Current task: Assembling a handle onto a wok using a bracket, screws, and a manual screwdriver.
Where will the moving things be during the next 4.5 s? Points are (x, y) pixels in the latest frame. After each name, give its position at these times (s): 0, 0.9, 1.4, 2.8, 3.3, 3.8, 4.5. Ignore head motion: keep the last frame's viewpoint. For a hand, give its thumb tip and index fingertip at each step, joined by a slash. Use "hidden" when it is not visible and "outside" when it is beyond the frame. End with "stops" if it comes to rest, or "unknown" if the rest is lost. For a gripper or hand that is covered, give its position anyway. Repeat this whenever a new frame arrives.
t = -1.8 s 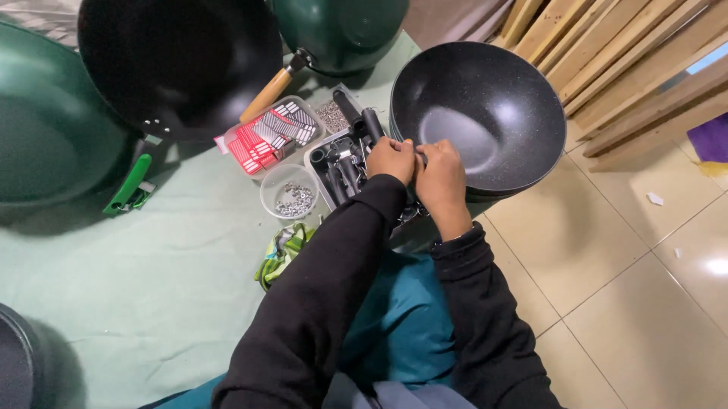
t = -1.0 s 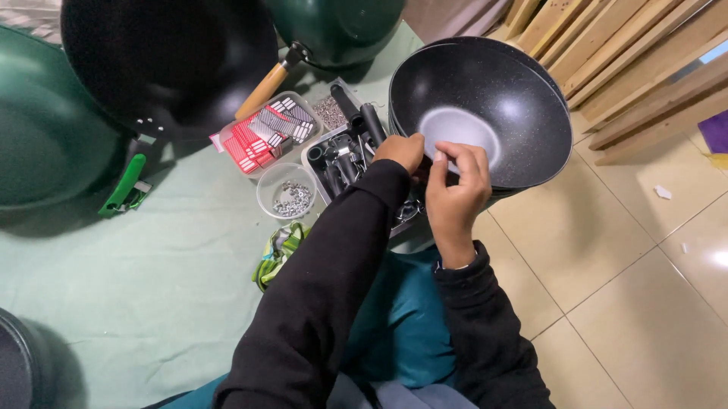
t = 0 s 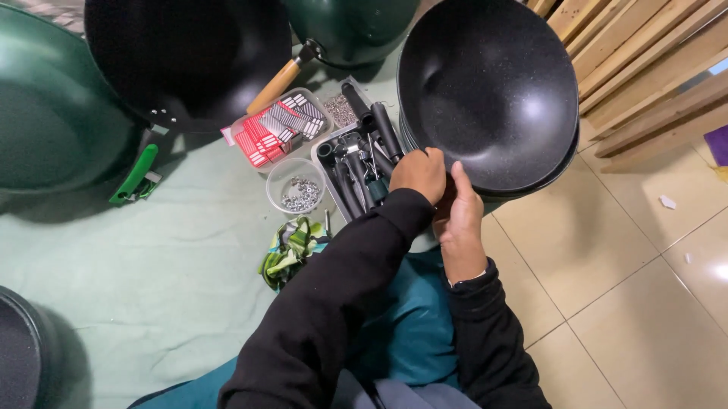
black speckled wok without handle: (488, 93) (337, 84) (175, 176) (161, 257) (162, 258) (155, 262) (173, 259)
left hand: (429, 157)/(427, 172) (343, 185)/(359, 216) (270, 261)/(295, 273) (247, 305)/(272, 309) (182, 334)/(170, 324) (126, 323)/(95, 320) (120, 324)/(86, 309)
right hand: (454, 160)/(442, 173) (377, 179)/(390, 189) (292, 236)/(300, 249) (251, 252)/(278, 258) (254, 292)/(260, 278) (212, 346)/(212, 335) (235, 339)/(235, 325)

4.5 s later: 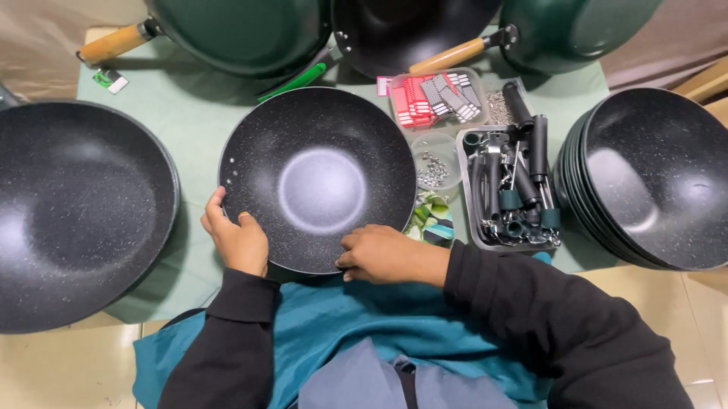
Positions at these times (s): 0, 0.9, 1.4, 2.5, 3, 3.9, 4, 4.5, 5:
shiny metal handle bracket: hidden hidden hidden hidden (466, 178) (327, 179) (326, 181) (319, 183) (324, 178)
left hand: (243, 217)/(222, 190) (333, 234)/(325, 227) (354, 229)/(353, 215) (489, 232)/(490, 221) (466, 187)/(470, 170) (318, 182)/(324, 177) (314, 184)/(323, 181) (316, 188)/(323, 180) (327, 194)/(325, 183)
right hand: (345, 279)/(344, 265) (372, 265)/(366, 256) (425, 209)/(413, 204) (501, 211)/(499, 211) (485, 168)/(477, 181) (344, 192)/(349, 178) (337, 201)/(345, 183) (317, 184)/(318, 162) (334, 171)/(325, 148)

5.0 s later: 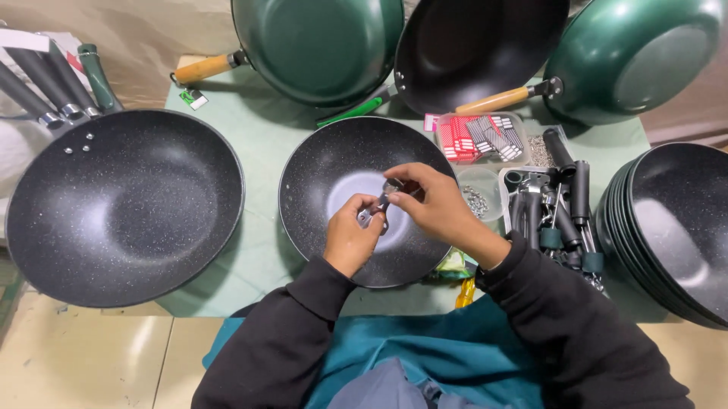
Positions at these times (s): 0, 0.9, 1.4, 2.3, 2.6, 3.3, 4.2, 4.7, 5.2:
shiny metal handle bracket: (380, 201) (390, 195) (382, 203) (366, 212) (375, 220) (378, 224) (375, 197) (369, 193) (358, 196)
left hand: (380, 216)/(378, 206) (368, 194)/(374, 190) (382, 208)/(379, 196) (368, 202)/(365, 202) (383, 212)/(382, 209) (382, 205)/(390, 206) (361, 193)/(373, 192) (353, 188)/(391, 205) (355, 184)/(374, 194)
right hand: (392, 195)/(386, 174) (404, 196)/(403, 177) (392, 209)/(392, 185) (392, 207)/(388, 209) (389, 206)/(388, 196) (391, 208)/(388, 203) (397, 195)/(396, 192) (396, 196)/(395, 191) (384, 200)/(378, 200)

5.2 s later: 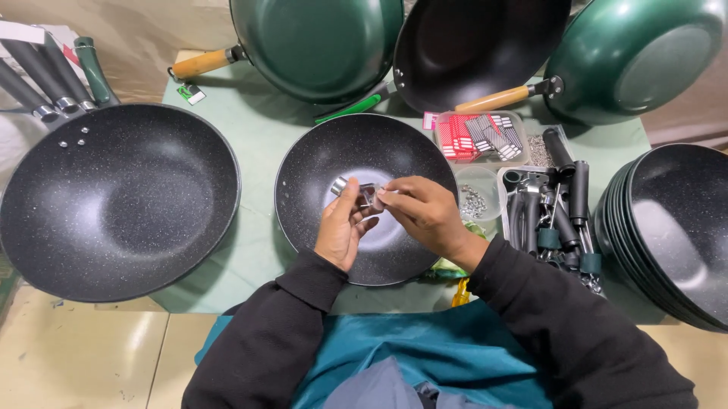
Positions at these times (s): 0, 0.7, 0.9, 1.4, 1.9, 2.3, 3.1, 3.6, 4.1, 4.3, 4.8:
black speckled wok without handle: (366, 199) (366, 199) (366, 199) (369, 200) (371, 206) (377, 210) (369, 209) (364, 210) stops
shiny metal handle bracket: (356, 193) (346, 195) (333, 188) (257, 168) (256, 178) (260, 192) (261, 204) stops
left hand: (354, 181)/(372, 191) (357, 190)/(362, 197) (346, 183)/(353, 187) (275, 174)/(276, 166) (276, 181)/(271, 182) (276, 190)/(274, 190) (287, 196)/(277, 203) (285, 197)/(277, 202) stops
right hand: (383, 197)/(376, 197) (448, 159)/(439, 155) (417, 198)/(411, 192) (381, 292)/(380, 270) (393, 296)/(387, 277) (402, 301)/(397, 284) (421, 231)/(416, 223) (495, 178)/(486, 173) (476, 199)/(467, 199) (472, 198)/(469, 198) (470, 199)/(468, 199)

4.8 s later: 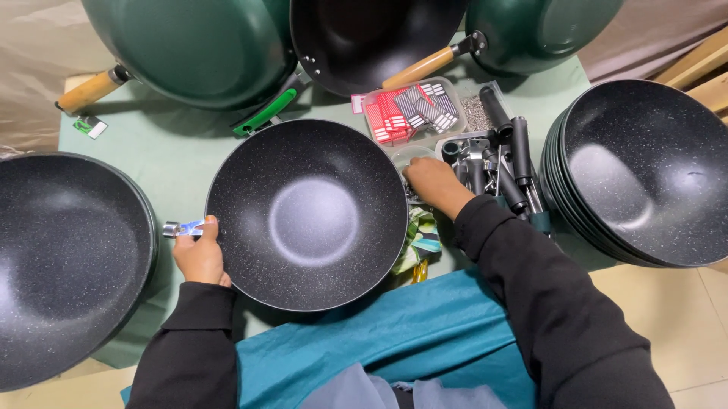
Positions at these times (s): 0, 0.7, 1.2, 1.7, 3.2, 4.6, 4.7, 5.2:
black speckled wok without handle: (307, 215) (307, 216) (308, 214) (310, 213) (325, 206) (324, 212) stops
shiny metal handle bracket: (185, 229) (185, 229) (186, 228) (187, 227) (198, 229) stops
right hand: (416, 177)/(414, 177) (417, 173)/(413, 171) (415, 174)/(417, 173) (415, 173)/(414, 175) (205, 254)/(201, 256) (228, 225)/(226, 217) (229, 225)/(226, 218) (225, 225)/(222, 221)

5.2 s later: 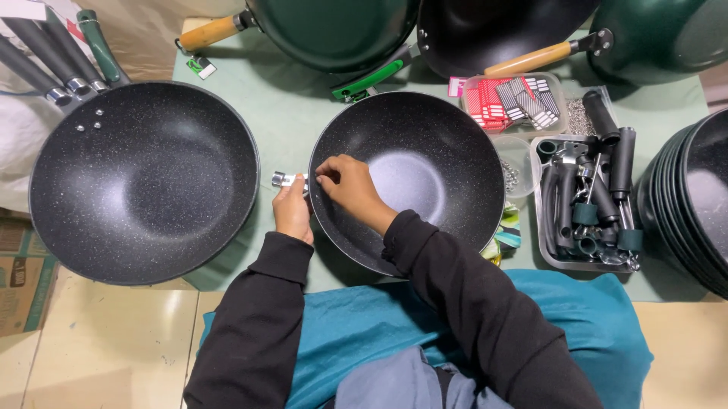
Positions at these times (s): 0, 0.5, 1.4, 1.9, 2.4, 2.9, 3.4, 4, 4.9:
left hand: (300, 177)/(306, 179) (300, 177)/(307, 178) (297, 174)/(306, 184) (292, 194)/(297, 194) (298, 197)/(294, 186) (311, 192)/(308, 173) (305, 189)/(310, 170) (315, 197)/(309, 180) (317, 168)/(314, 171)
right hand: (321, 178)/(319, 173) (322, 173)/(318, 172) (303, 208)/(318, 175) (305, 195)/(317, 181) (305, 194)/(318, 182) (308, 194)/(319, 180) (309, 193)/(320, 178) (306, 195)/(319, 174) (319, 178)/(319, 176)

